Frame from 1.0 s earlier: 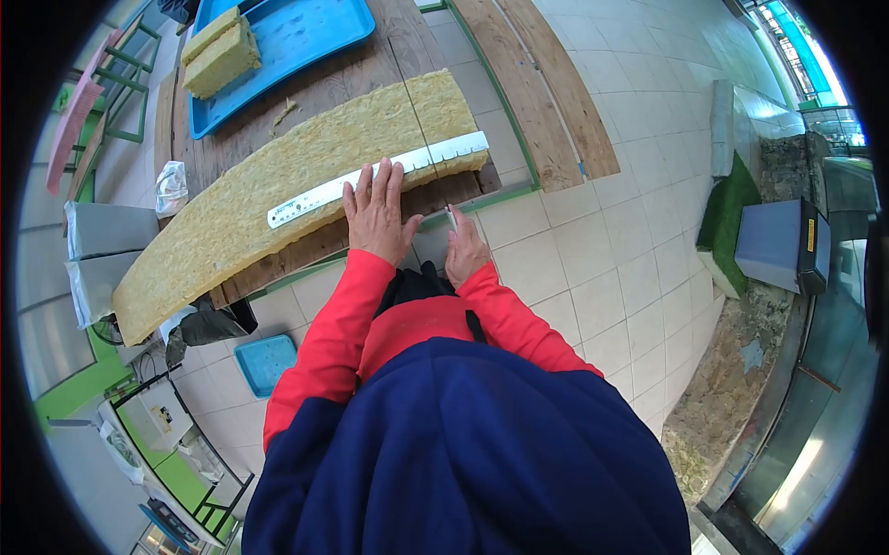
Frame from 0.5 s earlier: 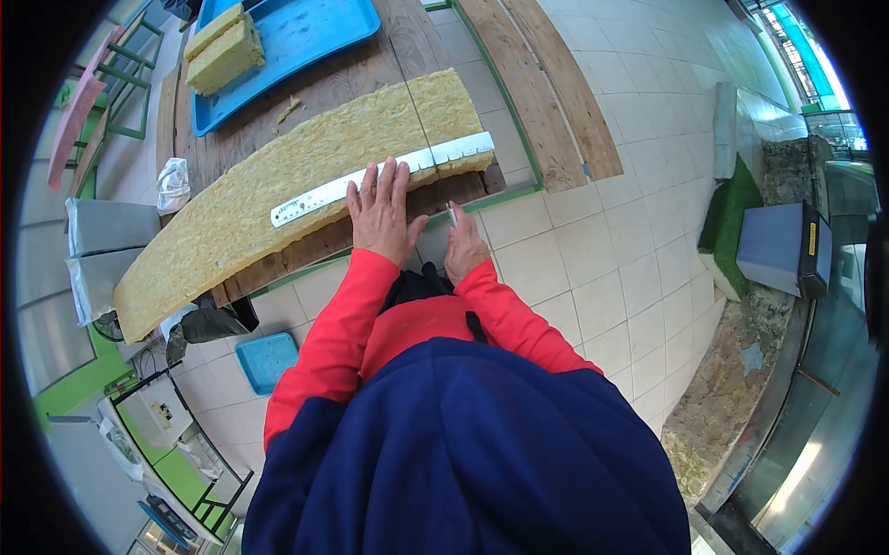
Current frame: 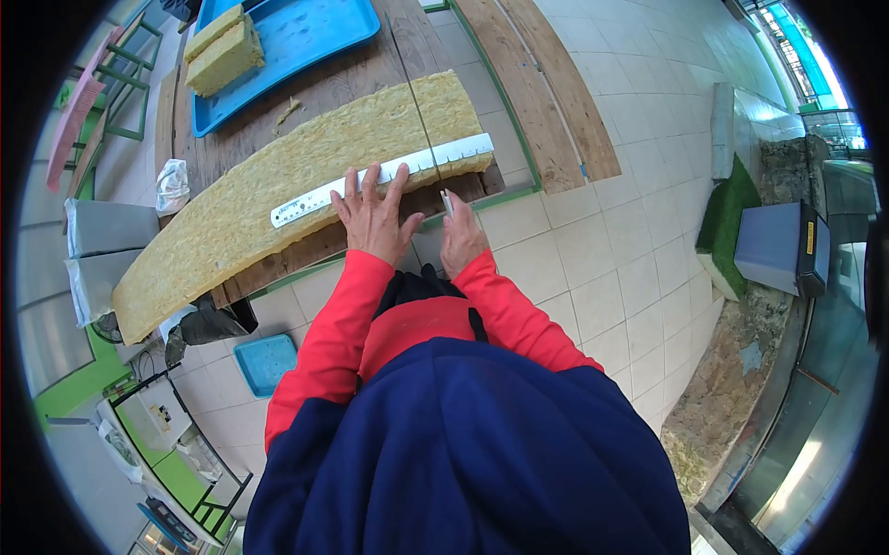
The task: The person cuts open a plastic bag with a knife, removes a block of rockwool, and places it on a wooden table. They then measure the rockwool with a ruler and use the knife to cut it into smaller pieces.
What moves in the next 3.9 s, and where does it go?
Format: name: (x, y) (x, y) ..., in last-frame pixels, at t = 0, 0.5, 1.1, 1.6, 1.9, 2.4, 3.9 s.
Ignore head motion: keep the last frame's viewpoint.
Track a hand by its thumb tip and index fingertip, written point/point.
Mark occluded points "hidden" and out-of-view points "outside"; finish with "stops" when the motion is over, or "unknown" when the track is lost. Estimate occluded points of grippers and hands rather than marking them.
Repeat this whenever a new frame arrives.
long thin-bladed knife: (435, 158) (420, 167) (419, 160) (409, 172) (410, 173) (407, 164) (382, 180)
left hand: (416, 218)/(404, 168) (412, 221)/(405, 169) (414, 225)/(406, 171) (398, 227)/(379, 176) (385, 232)/(368, 181) (384, 234)/(366, 183) (360, 240)/(340, 192)
right hand: (446, 219)/(450, 191) (444, 237)/(443, 210) (434, 221)/(436, 194) (433, 237)/(432, 211) (430, 241)/(431, 214) (421, 221)/(424, 195) (403, 247)/(403, 220)

